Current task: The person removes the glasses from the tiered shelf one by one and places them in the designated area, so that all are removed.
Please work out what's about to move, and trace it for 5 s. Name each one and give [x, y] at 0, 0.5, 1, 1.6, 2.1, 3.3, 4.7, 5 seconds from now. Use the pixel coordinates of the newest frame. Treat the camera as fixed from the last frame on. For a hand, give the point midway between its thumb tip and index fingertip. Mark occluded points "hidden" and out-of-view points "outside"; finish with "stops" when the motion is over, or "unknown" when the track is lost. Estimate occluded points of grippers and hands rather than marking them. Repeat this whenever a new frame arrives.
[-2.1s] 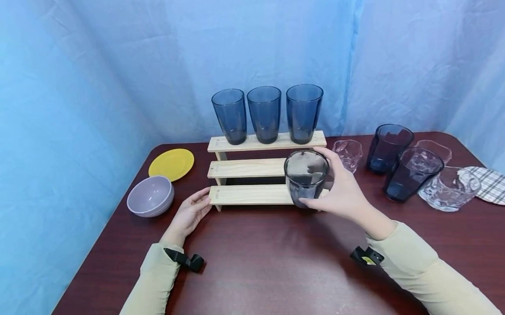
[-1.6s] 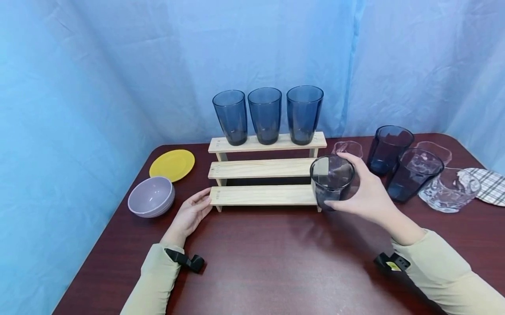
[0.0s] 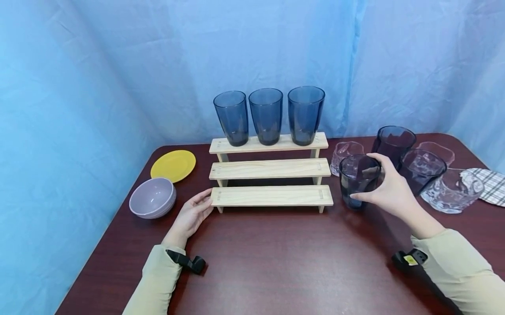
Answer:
dark blue glass tumbler: [358, 180] [360, 178] [359, 172] [360, 170] [362, 165] stops
right hand: [362, 173] [365, 169] [365, 164] [366, 161] [368, 156] [356, 148] [320, 128] [323, 117]

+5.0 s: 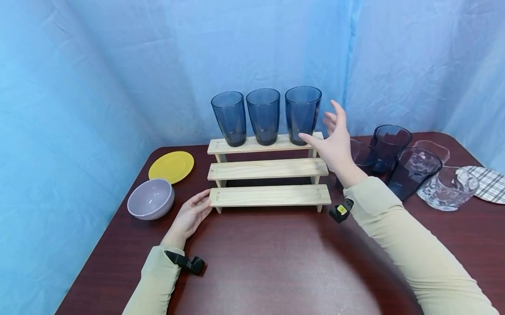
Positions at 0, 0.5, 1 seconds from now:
right hand: [320, 116] [314, 108] [310, 107]

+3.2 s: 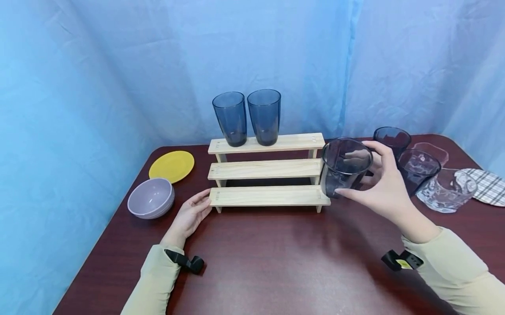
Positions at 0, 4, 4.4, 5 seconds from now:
dark blue glass tumbler: [344, 167] [474, 212] stops

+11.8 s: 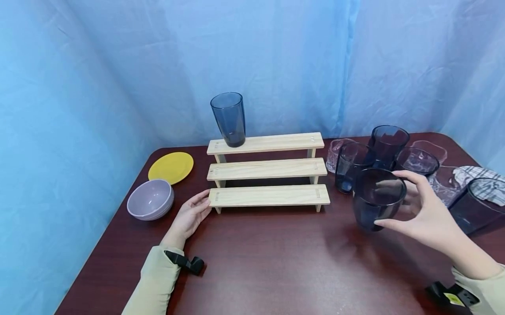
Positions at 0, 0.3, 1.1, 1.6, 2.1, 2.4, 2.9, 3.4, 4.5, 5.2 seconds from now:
dark blue glass tumbler: [377, 199] [387, 205] [405, 207] [409, 205] [420, 204] [422, 204] [423, 205] [418, 205] stops
right hand: [388, 197] [399, 201] [417, 202] [420, 199] [429, 198] [431, 199] [431, 200] [439, 200] [389, 176] [331, 174]

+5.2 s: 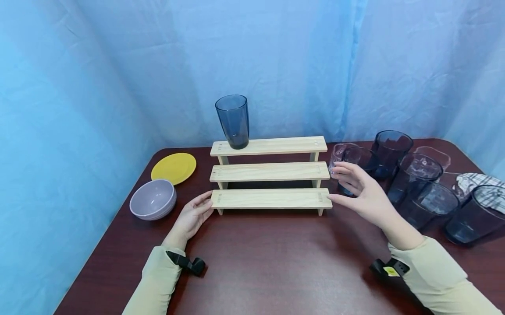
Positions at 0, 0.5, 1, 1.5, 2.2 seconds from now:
right hand: [334, 178] [316, 163] [303, 142] [281, 130] [259, 123]

